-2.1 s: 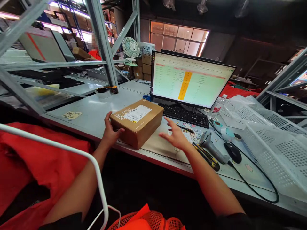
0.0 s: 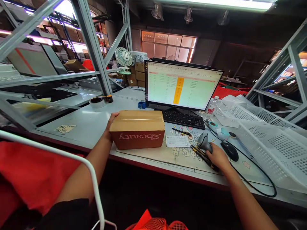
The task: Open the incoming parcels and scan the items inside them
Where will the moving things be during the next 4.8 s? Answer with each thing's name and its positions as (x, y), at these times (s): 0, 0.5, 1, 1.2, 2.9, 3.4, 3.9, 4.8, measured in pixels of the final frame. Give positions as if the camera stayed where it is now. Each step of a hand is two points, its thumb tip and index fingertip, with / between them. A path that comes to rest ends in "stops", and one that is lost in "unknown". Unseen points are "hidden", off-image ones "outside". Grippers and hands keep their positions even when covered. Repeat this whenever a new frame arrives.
brown cardboard parcel: (138, 129) (145, 136) (144, 136) (145, 137) (143, 132) stops
yellow and black utility knife: (204, 157) (198, 148) (188, 141) (185, 141) (175, 142) (173, 151) (163, 115) (190, 134)
left hand: (120, 113)/(126, 114) (132, 115)/(137, 118) (132, 115)/(137, 118) (132, 115)/(138, 118) (138, 115)/(137, 109) (136, 116)/(135, 109) (148, 137)/(144, 127) (150, 140)/(145, 130)
right hand: (208, 150)/(209, 143) (196, 149)/(196, 146) (183, 140)/(181, 131) (177, 136)/(175, 128) (168, 132)/(167, 125) (165, 141)/(166, 132) (165, 117)/(161, 108) (193, 137)/(187, 134)

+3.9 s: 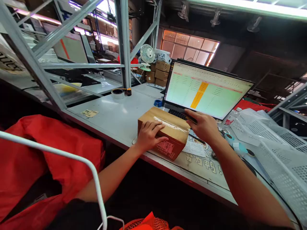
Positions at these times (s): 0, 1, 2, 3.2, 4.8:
brown cardboard parcel: (164, 133) (163, 132) (161, 134) (158, 135) (150, 113)
yellow and black utility knife: (192, 119) (211, 143) (224, 174) stops
left hand: (168, 138)/(164, 126) (170, 140)/(165, 129) (164, 106)/(157, 109) (141, 118)/(151, 119) unknown
right hand: (188, 121)/(185, 110) (211, 146)/(205, 141) (172, 140)/(170, 139) (197, 130)/(179, 125) (179, 122)/(180, 126)

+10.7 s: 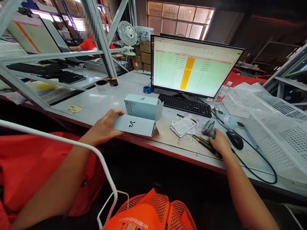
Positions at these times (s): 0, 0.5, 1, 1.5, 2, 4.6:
grey barcode scanner: (211, 131) (221, 133) (219, 152) (244, 137) (217, 124) (221, 141)
pale blue and pink Sbeauty box: (134, 126) (166, 114) (159, 120) (162, 135) (161, 144) hidden
pale blue and pink Sbeauty box: (143, 107) (143, 107) (143, 107) (143, 107) (143, 107) (202, 118)
left hand: (127, 130)/(123, 115) (152, 120)/(155, 118) (165, 121)/(180, 127) (168, 130)/(181, 140) (166, 140)/(180, 149) (186, 120)/(184, 116)
right hand: (210, 136)/(215, 129) (218, 140)/(221, 140) (215, 166)/(214, 162) (227, 149)/(223, 130) (213, 134)/(212, 129) (231, 142)/(239, 137)

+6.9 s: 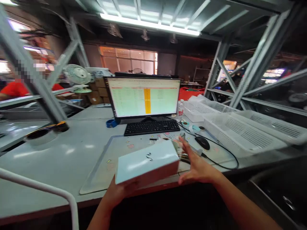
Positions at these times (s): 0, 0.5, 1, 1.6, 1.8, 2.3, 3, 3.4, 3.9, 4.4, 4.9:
grey barcode scanner: (193, 149) (193, 149) (193, 149) (184, 144) (183, 142) (178, 142) (174, 151) (172, 151) (176, 142) (169, 148) (183, 142)
bunch of white sachets: hidden hidden (160, 149) (152, 145) (160, 152) (155, 154) (154, 154) (153, 154) (155, 152) (152, 154) (159, 154)

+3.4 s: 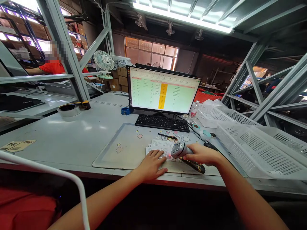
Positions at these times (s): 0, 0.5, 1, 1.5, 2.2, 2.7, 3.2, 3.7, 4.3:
grey barcode scanner: (181, 150) (188, 142) (179, 147) (192, 144) (196, 151) stops
left hand: (167, 169)/(166, 159) (166, 168)/(167, 158) (167, 167)/(167, 158) (167, 157)/(167, 146) (163, 152)/(160, 143) (162, 149)/(159, 142) stops
right hand: (184, 158)/(183, 156) (191, 152)/(195, 151) (182, 153)/(187, 154) (193, 149)/(195, 143) (208, 148)/(208, 143) stops

